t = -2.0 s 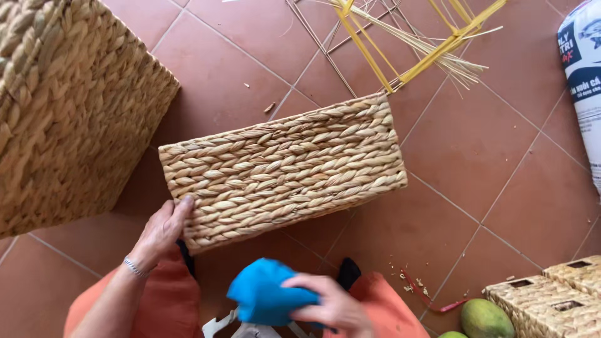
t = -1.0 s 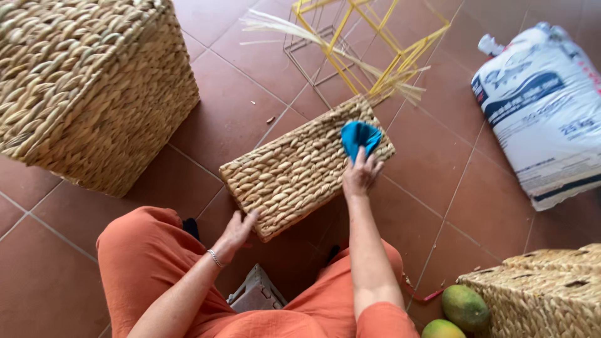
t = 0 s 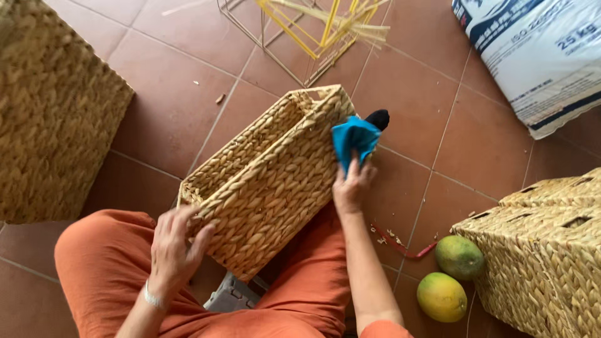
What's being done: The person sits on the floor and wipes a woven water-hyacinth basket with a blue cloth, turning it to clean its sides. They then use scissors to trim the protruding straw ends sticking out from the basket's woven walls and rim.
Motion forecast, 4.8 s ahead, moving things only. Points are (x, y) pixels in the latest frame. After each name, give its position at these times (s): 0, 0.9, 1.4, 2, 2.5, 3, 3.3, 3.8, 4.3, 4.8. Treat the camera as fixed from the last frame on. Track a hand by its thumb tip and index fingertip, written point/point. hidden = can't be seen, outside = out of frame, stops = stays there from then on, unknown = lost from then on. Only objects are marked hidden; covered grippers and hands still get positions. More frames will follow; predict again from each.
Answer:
small rectangular woven basket: (272, 180) (284, 180) (275, 182) (279, 171) (271, 172) (324, 149) (316, 163) (292, 174) (296, 179) (289, 175)
blue cloth: (355, 141) (282, 197) (381, 122) (279, 202) (378, 135) (446, 198) (345, 241) (249, 264) (271, 180) (331, 76)
left hand: (209, 231)/(196, 211) (227, 211)/(225, 222) (239, 220)/(233, 227) (205, 194)/(204, 196) (250, 140)/(240, 145) (235, 170)/(235, 164) (226, 205)/(228, 196) (223, 205)/(228, 195) (224, 183)/(235, 185) (236, 177)/(243, 186)
right hand: (340, 165)/(354, 148) (280, 228)/(286, 204) (363, 144)/(380, 129) (294, 217)/(295, 208) (379, 138)/(369, 134) (424, 222)/(443, 200) (341, 276)/(359, 257) (283, 290)/(272, 267) (295, 208)/(285, 208) (330, 102)/(345, 83)

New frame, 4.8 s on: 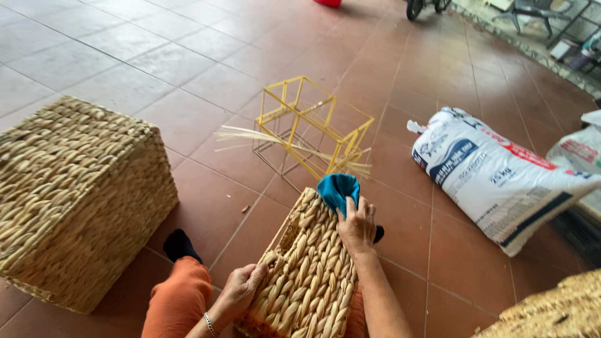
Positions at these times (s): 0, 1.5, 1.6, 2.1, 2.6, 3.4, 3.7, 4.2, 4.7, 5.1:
small rectangular woven basket: (305, 268) (306, 248) (300, 247) (311, 243) (315, 238) (310, 250) (300, 265) (307, 256) (295, 272) (244, 314)
blue cloth: (338, 192) (341, 189) (334, 194) (303, 239) (274, 276) (258, 304) (324, 208) (268, 329) (364, 219) (337, 251)
left hand: (262, 266)/(265, 277) (261, 251)/(267, 259) (258, 250)/(264, 259) (261, 246)/(265, 253) (256, 242)/(261, 254) (255, 245)/(263, 255) (255, 251)/(261, 255) (248, 261)/(254, 270) (236, 273)/(243, 278) (228, 237)/(236, 242)
right hand: (338, 208)/(347, 196) (342, 207)/(350, 196) (329, 216)/(337, 213) (320, 255)/(321, 244) (289, 280)/(290, 270) (284, 303)/(279, 294) (342, 230)/(338, 214) outside/(286, 337) (369, 225)/(367, 221) (344, 266)/(338, 262)

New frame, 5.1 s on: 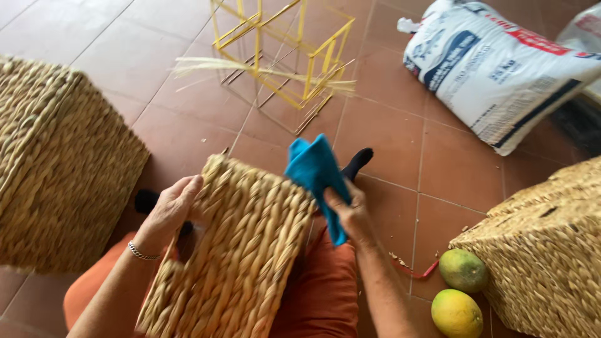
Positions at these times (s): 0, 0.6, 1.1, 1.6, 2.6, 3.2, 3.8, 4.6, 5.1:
small rectangular woven basket: (230, 253) (277, 188) (279, 214) (276, 220) (279, 215) (274, 215) (276, 209) (276, 220) (278, 221)
blue cloth: (319, 177) (254, 259) (231, 274) (291, 189) (241, 220) (337, 159) (221, 280) (334, 181) (334, 184)
left hand: (197, 181)/(210, 184) (182, 201)/(196, 198) (198, 236)/(200, 238) (199, 230)/(203, 238) (189, 223)/(205, 234) (199, 224)/(205, 233) (191, 225)/(204, 230) (249, 210)/(250, 202) (254, 216)/(259, 218)
right hand: (327, 191)/(322, 188) (259, 294)/(269, 271) (259, 286)/(246, 275) (283, 216)/(287, 198) (256, 247)/(243, 239) (333, 180)/(334, 163) (242, 296)/(229, 291) (330, 204)/(333, 188) (328, 205)/(334, 190)

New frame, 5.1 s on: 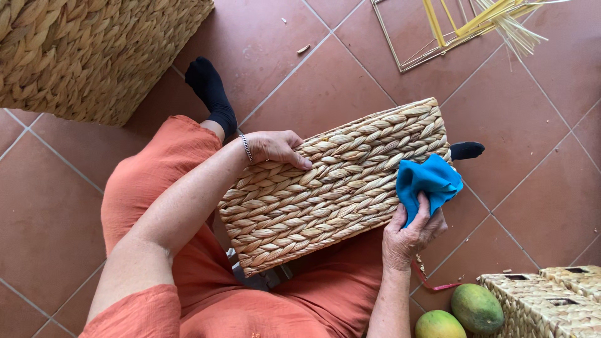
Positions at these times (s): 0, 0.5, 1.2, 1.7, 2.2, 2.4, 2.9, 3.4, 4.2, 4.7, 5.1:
small rectangular woven basket: (333, 185) (336, 188) (330, 186) (334, 185) (338, 173) (340, 176) (332, 176) (343, 170) (370, 176) (371, 158) (382, 168)
blue cloth: (427, 185) (428, 186) (375, 192) (408, 136) (236, 229) (298, 218) (378, 181) (407, 165) (541, 198) (348, 259) (315, 263)
left hand: (310, 167)/(313, 166) (318, 177)/(334, 131) (270, 151)/(261, 140) (244, 153)/(240, 166) (245, 148)/(241, 161) (246, 145)/(243, 158) (243, 142)/(239, 154) (252, 136)/(247, 151) (308, 144)/(296, 144) (281, 148)/(293, 148) (282, 153)/(290, 170)
right hand: (401, 201)/(423, 193) (401, 202)/(423, 194) (361, 221)/(372, 206) (401, 161)/(409, 147) (248, 264)/(238, 246) (309, 242)/(308, 228) (363, 213)/(374, 198) (398, 193)/(404, 179) (523, 217)/(548, 201) (344, 290)/(366, 282) (308, 300)/(316, 283)

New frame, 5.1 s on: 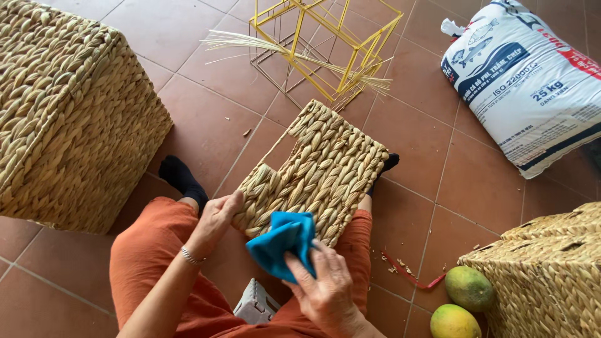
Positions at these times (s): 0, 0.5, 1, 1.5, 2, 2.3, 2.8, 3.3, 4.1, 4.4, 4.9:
small rectangular woven basket: (315, 178) (315, 193) (311, 188) (321, 183) (309, 187) (312, 176) (304, 187) (304, 190) (246, 236) (264, 231) (319, 193)
blue cloth: (282, 244) (360, 125) (341, 133) (254, 227) (363, 140) (288, 230) (333, 153) (350, 123) (315, 193) (335, 192) (311, 231)
left hand: (241, 190)/(252, 205) (256, 197)/(255, 215) (250, 195)/(261, 187) (246, 187)/(249, 207) (241, 187)/(252, 198) (238, 186)/(249, 192) (233, 187)/(244, 192) (240, 190)/(252, 193) (214, 178)/(226, 183) (243, 162)/(248, 177) (249, 176)/(251, 190)
right hand: (288, 281)/(285, 254) (353, 149)/(361, 134) (344, 155)/(347, 147) (274, 252)/(259, 240) (352, 165)/(360, 146) (306, 256)/(295, 240) (329, 175)/(333, 163) (347, 142)/(352, 131) (315, 210)/(327, 186) (339, 209)/(346, 189) (310, 263)/(328, 241)

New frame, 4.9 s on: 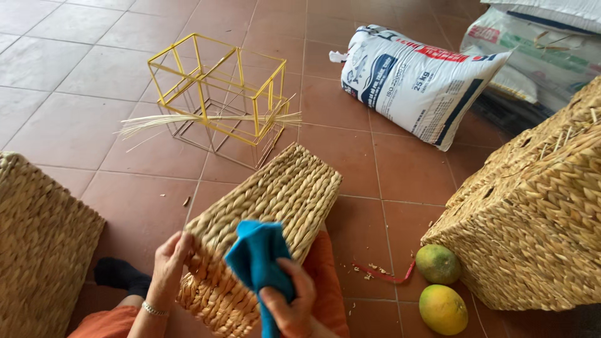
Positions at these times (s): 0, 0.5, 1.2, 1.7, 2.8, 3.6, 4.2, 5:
small rectangular woven basket: (263, 225) (247, 255) (258, 247) (256, 259) (257, 237) (250, 248) (240, 265) (241, 258)
blue cloth: (260, 261) (233, 259) (214, 327) (290, 187) (211, 314) (209, 284) (284, 198) (309, 194)
left hand: (189, 235)/(197, 247) (166, 298)/(174, 289) (189, 283)/(192, 283) (203, 283)/(199, 293) (190, 273)/(188, 278) (229, 331)/(176, 320) outside/(160, 337) outside/(171, 324)
right hand: (268, 292)/(280, 264) (244, 270)/(244, 266) outside (290, 210)/(289, 196) (236, 318)/(217, 316) (232, 307)/(218, 293) (284, 214)/(283, 206) (306, 215)/(308, 197)

